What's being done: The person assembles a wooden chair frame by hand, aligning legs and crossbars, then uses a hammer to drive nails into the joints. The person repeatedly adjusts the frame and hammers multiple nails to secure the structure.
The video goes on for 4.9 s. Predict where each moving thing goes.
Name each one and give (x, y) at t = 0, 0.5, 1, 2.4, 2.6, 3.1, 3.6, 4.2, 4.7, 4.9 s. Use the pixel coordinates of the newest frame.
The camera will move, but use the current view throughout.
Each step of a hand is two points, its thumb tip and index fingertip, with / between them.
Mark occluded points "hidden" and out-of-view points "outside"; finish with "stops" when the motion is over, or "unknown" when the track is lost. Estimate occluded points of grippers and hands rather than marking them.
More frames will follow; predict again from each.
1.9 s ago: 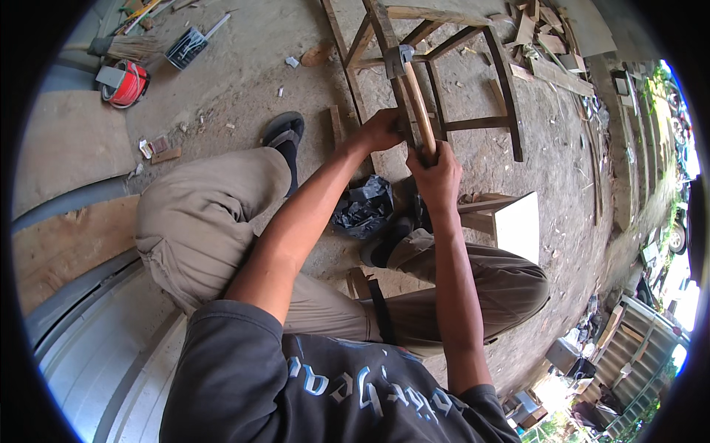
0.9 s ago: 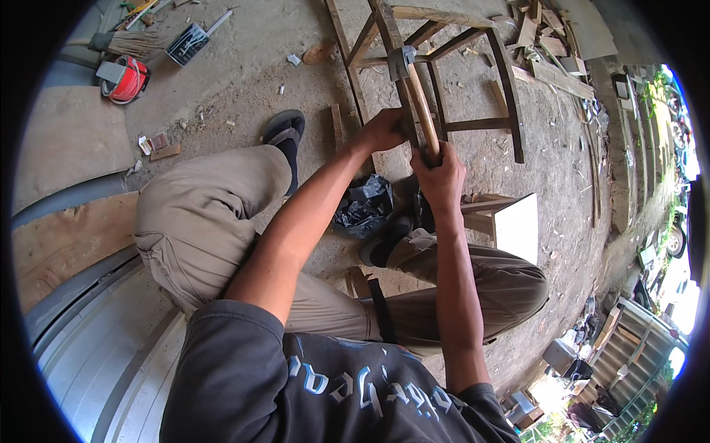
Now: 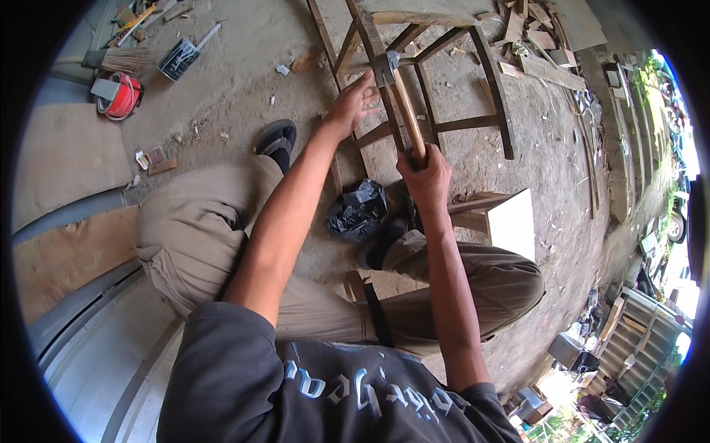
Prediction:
wooden chair frame: (413, 69) (411, 69) (414, 71) (410, 69) (412, 68) (408, 67) (413, 74) (410, 72) (407, 71) (396, 80)
claw hammer with wooden handle: (403, 100) (411, 109) (419, 167) (426, 171) (447, 176) (434, 174) (512, 231) (515, 198) (448, 146) (447, 108)
left hand: (368, 78)/(377, 78) (398, 67)/(395, 72) (394, 70)/(392, 75) (391, 72)/(391, 77) (393, 70)/(392, 75) (391, 72)/(390, 78) (393, 71)/(392, 77) (394, 70)/(393, 78) (401, 61)/(399, 70) (361, 77)/(396, 101)
right hand: (400, 155)/(418, 152) (406, 154)/(420, 156) (417, 221)/(407, 223) (420, 228)/(408, 239) (421, 230)/(406, 240) (427, 227)/(412, 243) (438, 237)/(419, 246) (445, 234)/(422, 245) (409, 196)/(425, 210) (405, 166)/(431, 168)

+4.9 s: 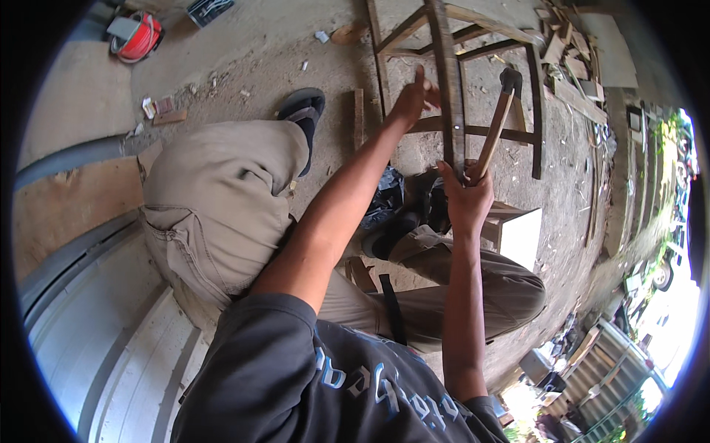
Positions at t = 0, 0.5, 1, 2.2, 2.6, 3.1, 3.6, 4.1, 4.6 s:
claw hammer with wooden handle: (498, 120) (498, 119) (495, 118) (481, 116) (480, 117) (481, 115) (475, 115) stops
left hand: (415, 64)/(442, 97) (441, 113)/(450, 116) (446, 142)/(449, 119) (430, 135)/(437, 128) (430, 138)/(438, 127) (413, 141)/(414, 116) (411, 138)/(404, 114) (408, 137)/(403, 114) (407, 132)/(411, 113)
right hand: (445, 165)/(468, 173) (458, 162)/(468, 177) (456, 162)/(467, 177) (441, 166)/(456, 176) stops

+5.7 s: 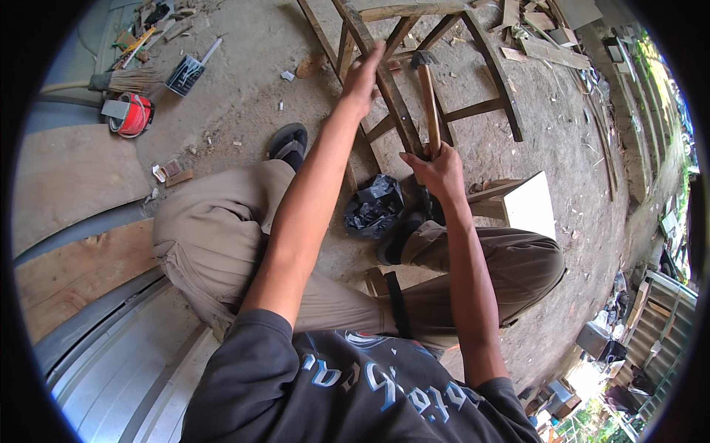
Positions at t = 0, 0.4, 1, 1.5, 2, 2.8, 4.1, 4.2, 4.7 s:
wooden chair frame: (408, 64) (406, 64) (407, 64) (408, 65) (405, 65) (410, 66) (406, 62) (410, 59) (421, 48)
claw hammer with wooden handle: (428, 100) (442, 104) (452, 142) (490, 140) (485, 156) (437, 163) (423, 188) stops
left hand: (384, 52)/(383, 59) (387, 54)/(387, 63) (379, 47)/(384, 60) (377, 50)/(382, 59) (373, 49)/(383, 59) (376, 70)/(383, 82) (401, 125)/(391, 98) (389, 126)/(375, 102) (365, 108)/(378, 118)
right hand: (407, 156)/(430, 159) (431, 157)/(438, 172) (455, 208)/(431, 221) (475, 217)/(448, 232) (449, 219)/(429, 235) (437, 177)/(447, 183) (415, 125)/(429, 119) (419, 117)/(434, 112) (453, 90)/(463, 96)

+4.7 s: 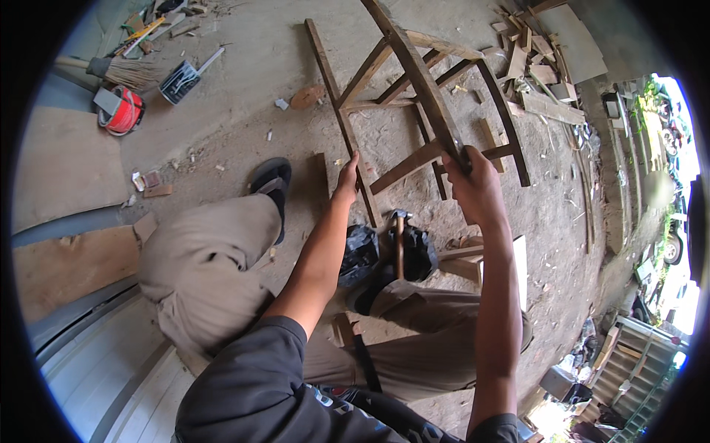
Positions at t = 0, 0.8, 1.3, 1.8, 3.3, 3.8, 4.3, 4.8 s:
wooden chair frame: (419, 97) (472, 56) (392, 126) (413, 136) (432, 133) (425, 147) stops
short loose wooden slat: (322, 184) (322, 184) (322, 184) (322, 184) (306, 185) (266, 227) stops
left hand: (351, 149)/(362, 161) outside/(376, 6) (401, 77)/(382, 63) (404, 133)/(407, 106) (305, 210)/(292, 193) (355, 176)/(333, 147) (372, 163)/(359, 148) (378, 168)/(365, 153)
right hand: (447, 156)/(456, 161) (532, 170)/(508, 171) (343, 194)/(333, 199) (455, 147)/(493, 123) (460, 173)/(463, 152) (436, 190)/(444, 167) (433, 186)/(436, 162) (432, 186)/(433, 161)

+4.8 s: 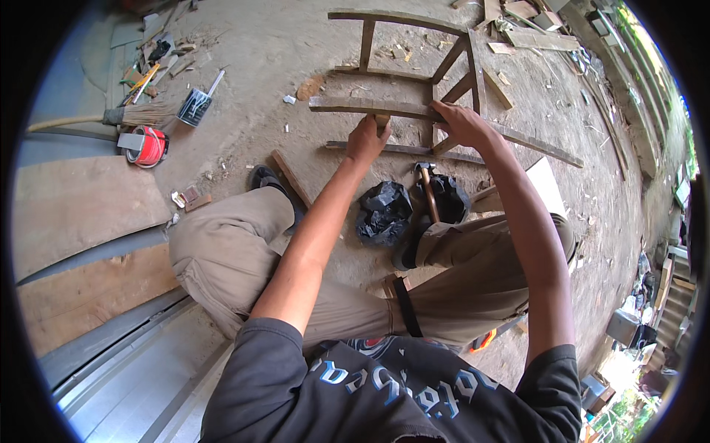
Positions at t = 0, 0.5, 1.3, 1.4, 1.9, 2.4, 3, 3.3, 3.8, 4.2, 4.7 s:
left hand: (389, 126)/(375, 116) (384, 124)/(370, 120) (384, 124)/(369, 117) (383, 124)/(367, 115) (383, 125)/(369, 115) (384, 124)/(371, 117) (338, 125)/(338, 133) (368, 101)/(363, 90) (367, 107)/(369, 92) (366, 112)/(367, 97) (370, 117)/(368, 96)
right hand: (440, 127)/(434, 106) (438, 126)/(433, 104) (444, 125)/(437, 109) (439, 122)/(431, 103) (406, 117)/(388, 95) (409, 117)/(389, 97) (410, 116)/(389, 97) (409, 115)/(387, 96) (398, 187)/(399, 185) (388, 216)/(392, 210) (388, 214)/(392, 210)

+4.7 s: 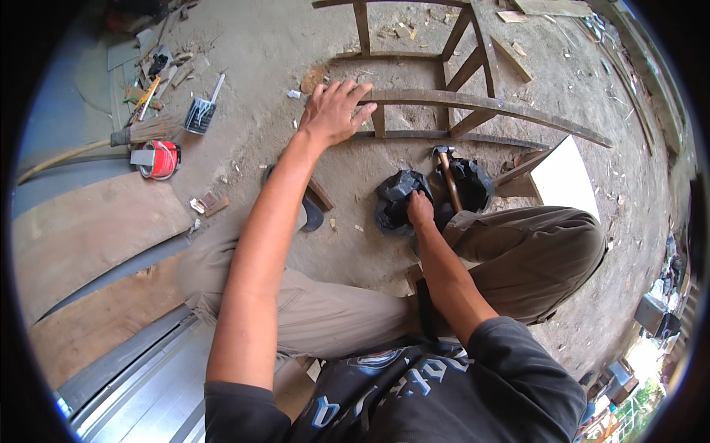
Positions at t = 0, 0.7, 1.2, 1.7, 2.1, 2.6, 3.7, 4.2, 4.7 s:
wooden chair frame: (437, 86) (434, 82) (439, 77) (438, 76) stops
small metal nail: hidden hidden (405, 127) (400, 93) (381, 96) (379, 97) (382, 96) hidden hidden
left hand: (373, 108)/(368, 85) (367, 113)/(364, 84) (371, 113)/(368, 84) (375, 116)/(371, 83) (380, 115)/(372, 84) (383, 111)/(369, 86) (383, 110)/(371, 85) (333, 110)/(321, 75) (281, 188)/(268, 183)
right hand: (409, 202)/(414, 197) (409, 197)/(407, 197) (407, 130)/(407, 130) (401, 95)/(403, 86) (391, 96)/(390, 88) (385, 102)/(386, 95) (391, 99)/(388, 93) (421, 189)/(424, 187) (348, 184)/(351, 178)

